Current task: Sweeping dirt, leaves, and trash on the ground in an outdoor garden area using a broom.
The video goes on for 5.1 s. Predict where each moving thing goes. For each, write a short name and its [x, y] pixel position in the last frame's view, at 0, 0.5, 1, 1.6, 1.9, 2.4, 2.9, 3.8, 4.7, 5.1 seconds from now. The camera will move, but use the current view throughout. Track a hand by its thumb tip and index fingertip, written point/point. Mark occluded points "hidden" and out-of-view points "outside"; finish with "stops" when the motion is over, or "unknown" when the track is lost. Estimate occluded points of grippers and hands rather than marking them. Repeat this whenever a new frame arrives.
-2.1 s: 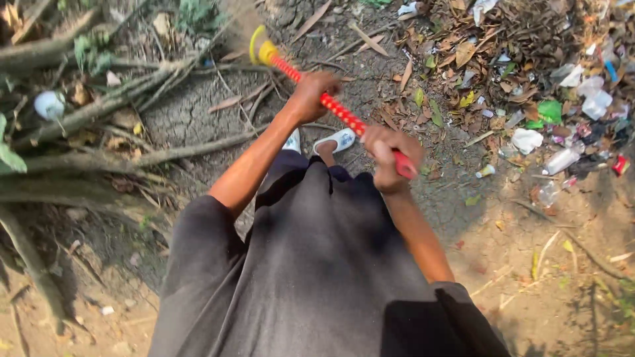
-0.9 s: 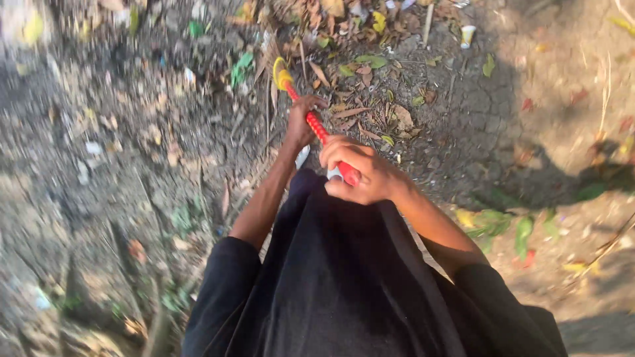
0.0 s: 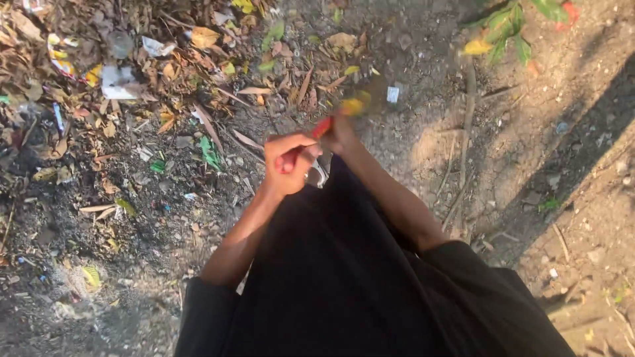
broom with red patterned handle and yellow collar: [325, 125] [279, 96] [396, 107] outside outside outside outside outside outside outside
left hand: [311, 149]/[316, 150] [352, 218]/[361, 207] [378, 127]/[379, 128] [405, 75]/[409, 60] [447, 76]/[455, 57] outside outside outside outside outside
right hand: [328, 109]/[327, 113] [274, 92]/[268, 98] [391, 100]/[389, 104] [293, 18]/[290, 31] [404, 1]/[399, 10] outside outside outside outside outside

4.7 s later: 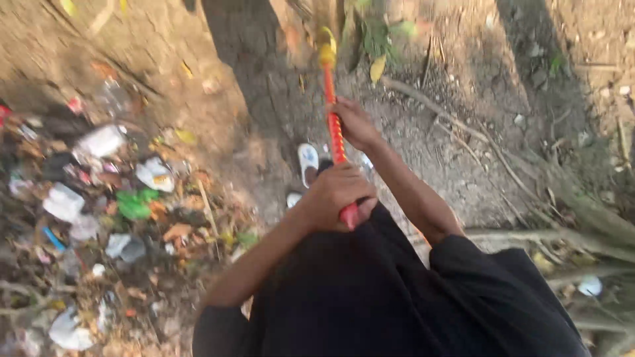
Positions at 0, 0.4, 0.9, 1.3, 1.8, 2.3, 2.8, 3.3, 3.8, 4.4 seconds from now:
broom with red patterned handle and yellow collar: [332, 107] [323, 64] [298, 22] [251, 32] [133, 83] [116, 79] [50, 50] outside [204, 4] outside
left hand: [368, 205]/[365, 201] [344, 99]/[342, 99] [383, 72]/[374, 57] [280, 63]/[277, 62] [210, 35]/[205, 27] [104, 74]/[102, 76] [135, 29]/[128, 14] [226, 62]/[221, 53] [259, 19]/[253, 10] outside
right hand: [328, 102]/[324, 100] [318, 60]/[322, 68] [301, 46]/[300, 58] [259, 46]/[264, 53] [166, 84]/[172, 94] [153, 86]/[165, 92] [84, 55]/[84, 55] [239, 11]/[242, 24] [225, 27]/[224, 34] outside

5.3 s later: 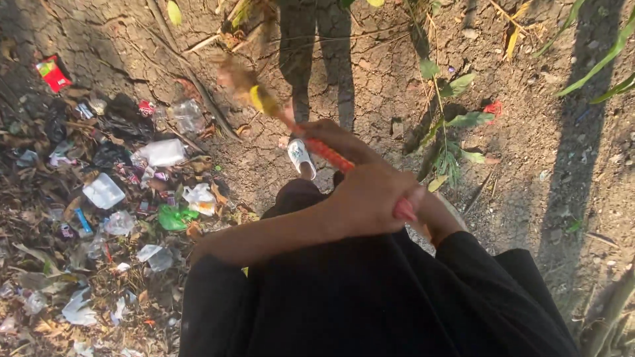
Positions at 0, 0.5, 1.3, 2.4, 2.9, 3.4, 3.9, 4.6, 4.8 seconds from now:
broom with red patterned handle and yellow collar: [302, 135] [299, 105] [228, 153] [462, 227] [580, 251] outside outside outside outside
left hand: [416, 201]/[403, 192] [365, 199]/[358, 198] [344, 194]/[346, 177] [563, 274]/[551, 267] [630, 293]/[631, 286] [634, 218]/outside [622, 189]/[629, 192] outside outside
right hand: [305, 132]/[302, 132] [299, 93]/[295, 90] [239, 141]/[237, 149] [425, 213]/[425, 187] [543, 226]/[547, 219] outside outside outside outside

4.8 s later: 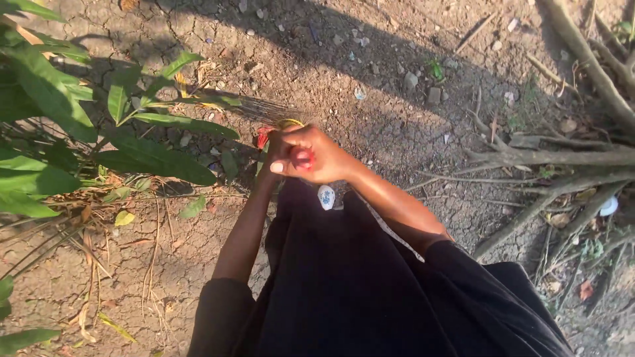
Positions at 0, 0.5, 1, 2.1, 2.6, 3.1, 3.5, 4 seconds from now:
broom with red patterned handle and yellow collar: [293, 147] [253, 60] [258, 65] [418, 172] [484, 203] [482, 196] [506, 211] [453, 169]
left hand: [314, 149]/[308, 138] [276, 73]/[278, 59] [271, 61]/[264, 56] [380, 157]/[373, 161] [429, 186]/[426, 191] [436, 186]/[432, 190] [434, 193]/[433, 205] [405, 154]/[395, 157]
right hand: [274, 167]/[297, 159] [237, 13]/[255, 17] outside [475, 154]/[452, 147] [553, 175]/[539, 171] [527, 194]/[514, 187] outside/[619, 155] [557, 167]/[532, 160]

